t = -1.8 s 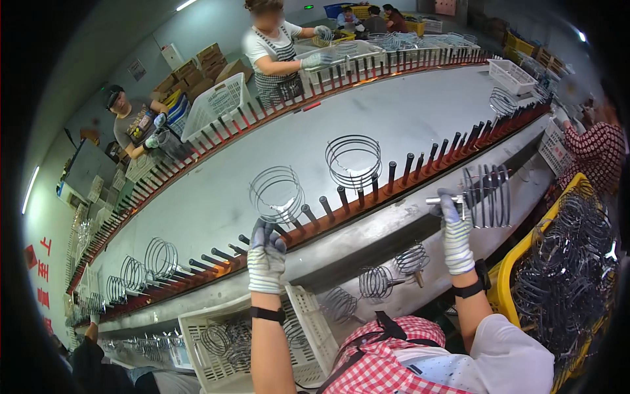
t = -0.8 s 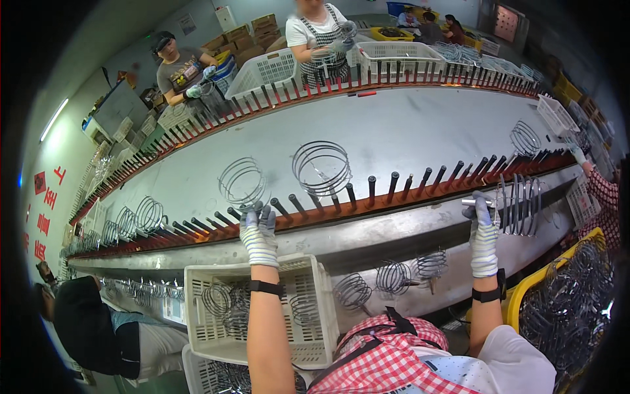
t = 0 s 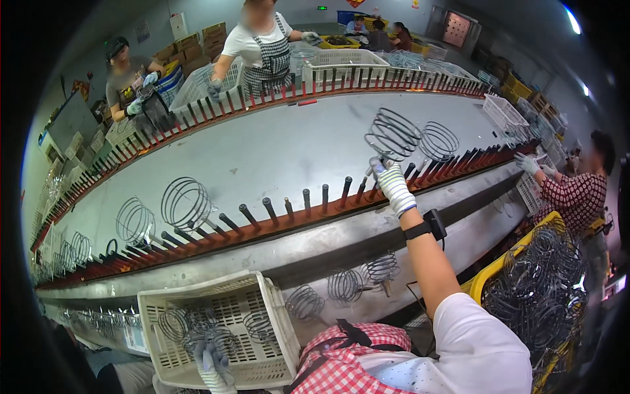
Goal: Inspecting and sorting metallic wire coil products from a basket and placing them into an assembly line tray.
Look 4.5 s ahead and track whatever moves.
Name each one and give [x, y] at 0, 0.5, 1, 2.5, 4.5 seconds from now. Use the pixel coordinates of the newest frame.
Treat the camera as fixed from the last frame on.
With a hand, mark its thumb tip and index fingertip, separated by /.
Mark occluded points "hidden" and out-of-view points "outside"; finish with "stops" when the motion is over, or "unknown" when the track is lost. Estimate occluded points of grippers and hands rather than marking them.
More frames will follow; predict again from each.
wire coil with metal stem: [394, 136] [329, 152] [273, 170] [218, 182] [349, 130]
wire coil with metal stem: [261, 327] [261, 327] [261, 327] [261, 327] [364, 292]
left hand: [204, 352]/[200, 341] [199, 357]/[197, 350] [242, 335]/[235, 327] [233, 213]/[228, 209] [326, 302]/[322, 303]
right hand: [368, 159]/[371, 169] [322, 184]/[328, 182] [292, 242]/[293, 227] [277, 233]/[275, 230] [422, 256]/[411, 251]

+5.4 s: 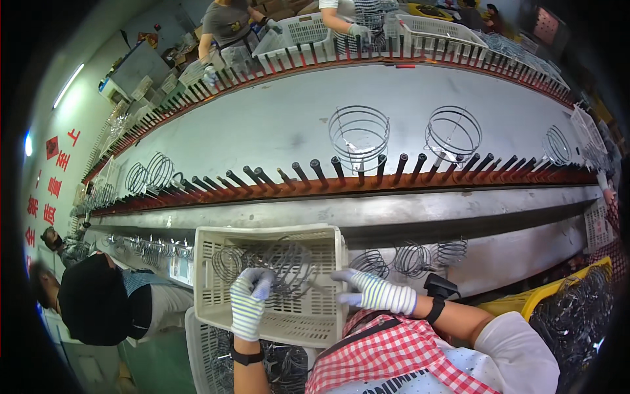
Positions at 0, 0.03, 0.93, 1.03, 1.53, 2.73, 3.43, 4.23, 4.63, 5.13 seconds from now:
wire coil with metal stem: [289, 267] [295, 264] [578, 182] [595, 198] [574, 167] [259, 146] stops
wire coil with metal stem: [228, 263] [228, 263] hidden hidden hidden [396, 280] [443, 91] [412, 119] [523, 190] [531, 226]
left hand: [268, 277]/[269, 276] [269, 277]/[271, 276] [233, 257]/[231, 258] [246, 254]/[250, 253] [243, 279]/[249, 271] [368, 279]/[372, 283] [436, 304]/[435, 255] [463, 313]/[467, 272] [275, 274]/[275, 267] [292, 265]/[291, 260]
right hand: [341, 297]/[335, 276] [339, 300]/[333, 275] [528, 190]/[516, 192] [549, 190]/[539, 190] [543, 163]/[540, 166] [459, 251]/[441, 279] [461, 163]/[453, 163] [463, 237]/[465, 199] [506, 236]/[497, 233] [486, 274]/[483, 267]

